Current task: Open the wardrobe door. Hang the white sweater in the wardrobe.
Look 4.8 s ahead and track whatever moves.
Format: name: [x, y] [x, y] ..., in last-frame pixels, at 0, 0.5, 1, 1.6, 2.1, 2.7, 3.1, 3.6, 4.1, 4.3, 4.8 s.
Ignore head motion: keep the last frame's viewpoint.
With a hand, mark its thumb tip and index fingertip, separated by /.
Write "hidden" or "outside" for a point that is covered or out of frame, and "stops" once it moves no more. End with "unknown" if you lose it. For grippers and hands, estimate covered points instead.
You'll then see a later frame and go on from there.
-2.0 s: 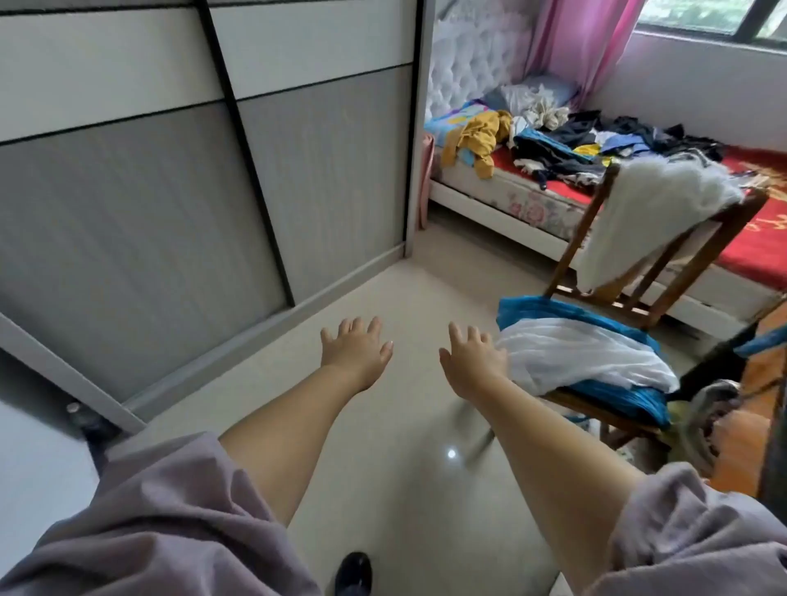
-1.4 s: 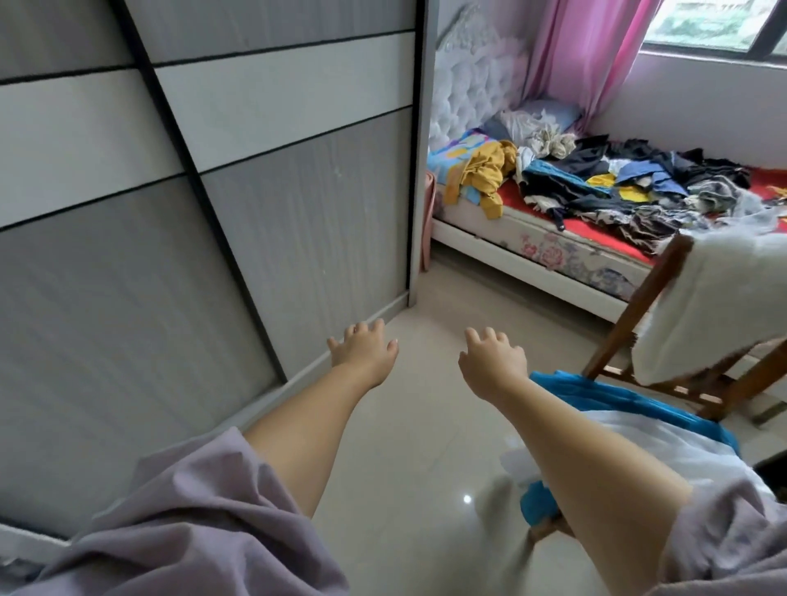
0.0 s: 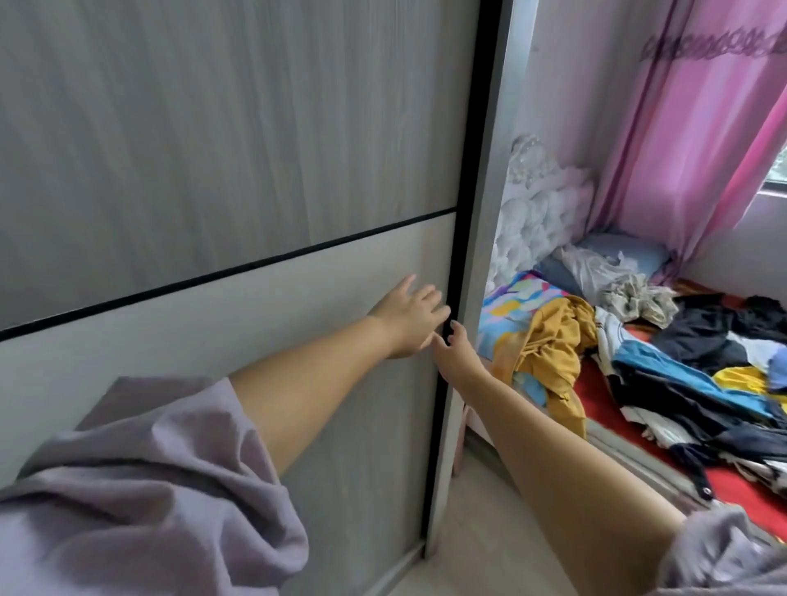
grey sliding wardrobe door with white band: [264, 320] [301, 286] [242, 303] outside outside hidden hidden outside hidden hidden hidden
left hand: [433, 328]/[446, 301] [442, 278]/[457, 258] [410, 284]/[424, 268] [256, 346]/[260, 335] outside outside outside outside [486, 471]/[471, 466] [631, 510]/[610, 501] outside
right hand: [429, 332]/[454, 319] [436, 293]/[454, 296] [413, 307]/[426, 306] [264, 378]/[271, 380] [58, 503]/[80, 477] outside outside [66, 526]/[79, 465] [531, 506]/[536, 493] [678, 558]/[681, 545] outside

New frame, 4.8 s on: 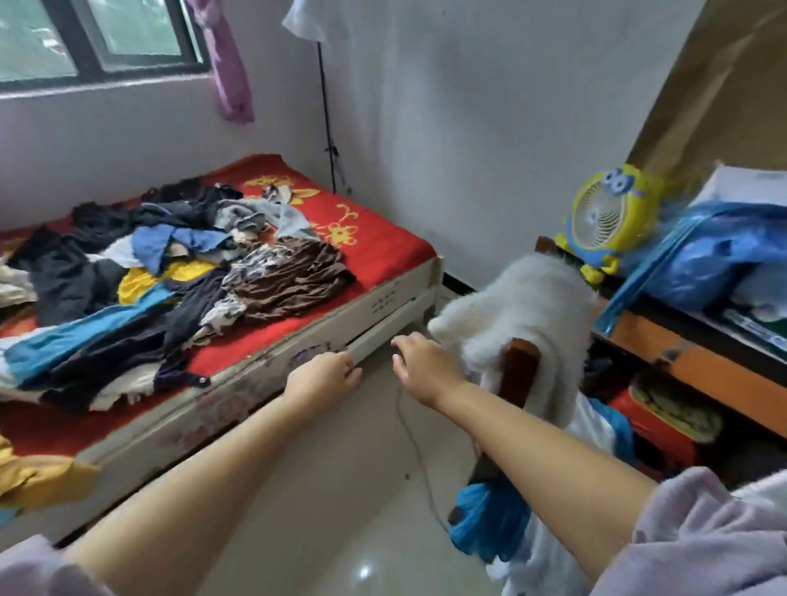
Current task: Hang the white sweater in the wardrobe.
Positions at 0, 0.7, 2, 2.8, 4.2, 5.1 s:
fluffy white sweater: [531, 326] [561, 294] [342, 206] [187, 314] hidden hidden
left hand: [357, 364]/[352, 366] [575, 314]/[575, 287] [329, 202]/[345, 226] [241, 278]/[238, 290] outside unknown
right hand: [394, 353]/[394, 342] [585, 347]/[580, 357] [362, 201]/[343, 195] [274, 289]/[253, 269] unknown

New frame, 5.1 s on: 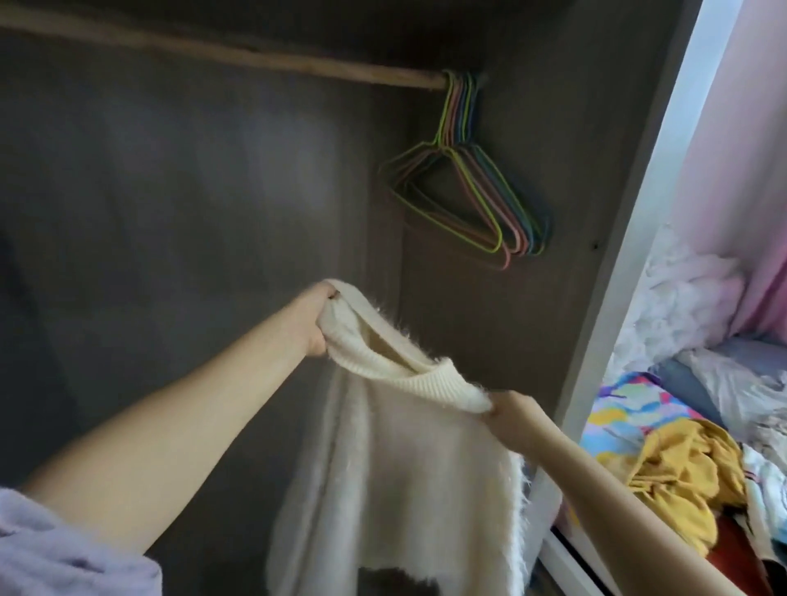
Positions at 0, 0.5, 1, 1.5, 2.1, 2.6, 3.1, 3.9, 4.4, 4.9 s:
fluffy white sweater: [406, 473] [353, 427] [333, 453] [291, 506] [310, 511] [347, 485] [275, 441] outside outside outside
lime green hanger: [443, 190] [442, 187] [421, 227] [360, 296] [323, 387] [329, 359] [245, 282] outside outside outside
left hand: [344, 294]/[354, 307] [328, 281]/[338, 281] [310, 308]/[316, 318] [286, 347]/[289, 352] [229, 336]/[236, 335] [290, 349]/[296, 352] [293, 358]/[276, 345] outside outside [222, 329]/[212, 301]
right hand: [483, 414]/[482, 421] [458, 181]/[460, 158] [423, 220]/[424, 226] [398, 285]/[378, 316] [318, 380]/[334, 410] [315, 358]/[316, 365] [230, 283]/[217, 278] outside outside [267, 331]/[273, 316]

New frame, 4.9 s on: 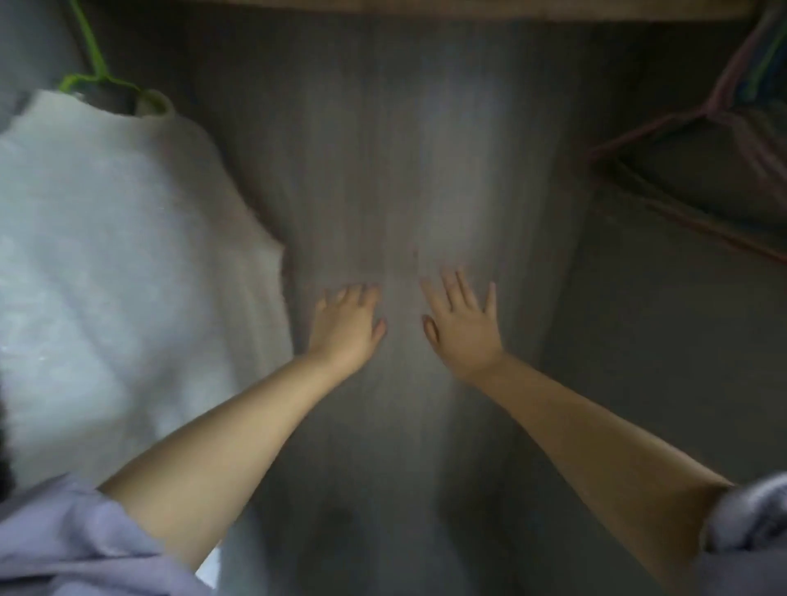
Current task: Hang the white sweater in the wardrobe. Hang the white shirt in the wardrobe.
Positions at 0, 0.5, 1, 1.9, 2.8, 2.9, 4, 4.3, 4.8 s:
left hand: [384, 316]/[375, 284] [607, 590]/[627, 540] unknown
right hand: [427, 326]/[430, 306] outside unknown

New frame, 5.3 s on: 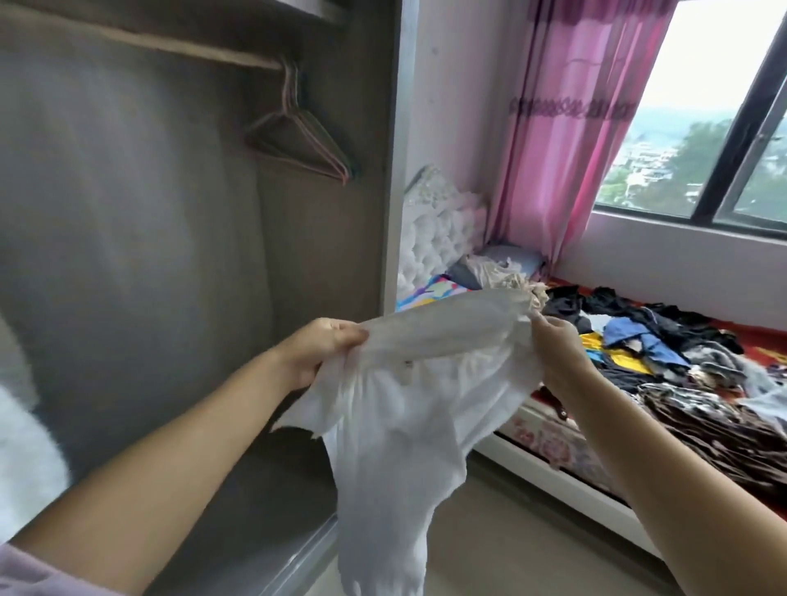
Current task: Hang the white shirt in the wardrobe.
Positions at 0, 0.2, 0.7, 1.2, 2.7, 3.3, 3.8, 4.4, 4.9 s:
thin white collared shirt: [406, 418] [412, 438] [304, 392] [264, 334] [186, 289] [146, 341] [158, 343] [190, 333] [190, 330]
pink hanger: [293, 138] [293, 138] [293, 138] [293, 138] [282, 175] [241, 278] [194, 283] [204, 265] [202, 267]
left hand: [367, 339]/[370, 348] [368, 307]/[374, 324] [290, 297]/[293, 307] [241, 290]/[245, 266] [174, 202]/[174, 218] [136, 239]/[139, 253] [159, 256]/[158, 257] [154, 240]/[159, 246] [151, 246]/[157, 252]
right hand: [524, 311]/[510, 331] [520, 332]/[520, 352] [342, 306]/[345, 319] [275, 230]/[280, 235] [278, 153]/[278, 152] [223, 252]/[217, 266] [184, 258]/[163, 264] [251, 292]/[254, 299] [283, 257]/[289, 261]

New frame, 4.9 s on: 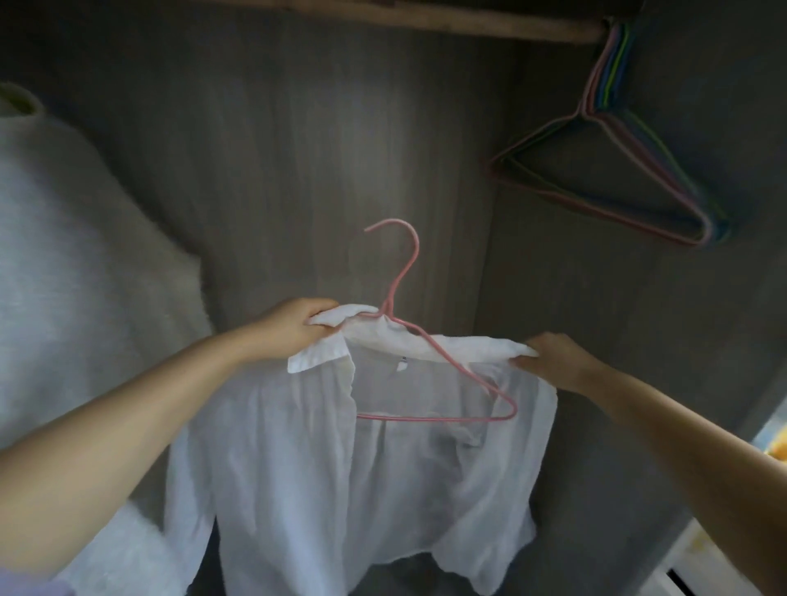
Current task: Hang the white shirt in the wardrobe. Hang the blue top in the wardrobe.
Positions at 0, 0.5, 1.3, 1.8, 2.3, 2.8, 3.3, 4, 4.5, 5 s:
thin white collared shirt: [357, 449] [362, 460] [408, 409] [416, 413] [381, 405] [287, 337] [84, 310] [60, 326] [60, 326] hidden
pink hanger: [393, 362] [384, 345] [395, 275] [409, 279] [369, 281] [196, 190] outside outside hidden hidden
left hand: [335, 327]/[343, 330] [329, 324]/[334, 329] [263, 301]/[266, 315] [237, 315]/[231, 335] [218, 285]/[217, 291] [170, 211]/[170, 204] outside [275, 263]/[276, 237] [501, 455]/[513, 435] outside
right hand: [513, 358]/[525, 371] [454, 341]/[450, 348] [455, 246]/[462, 263] [434, 233]/[462, 262] [382, 251]/[375, 267] [200, 166]/[194, 178] outside/[18, 103] [322, 223]/[327, 212] [593, 507]/[597, 464] unknown

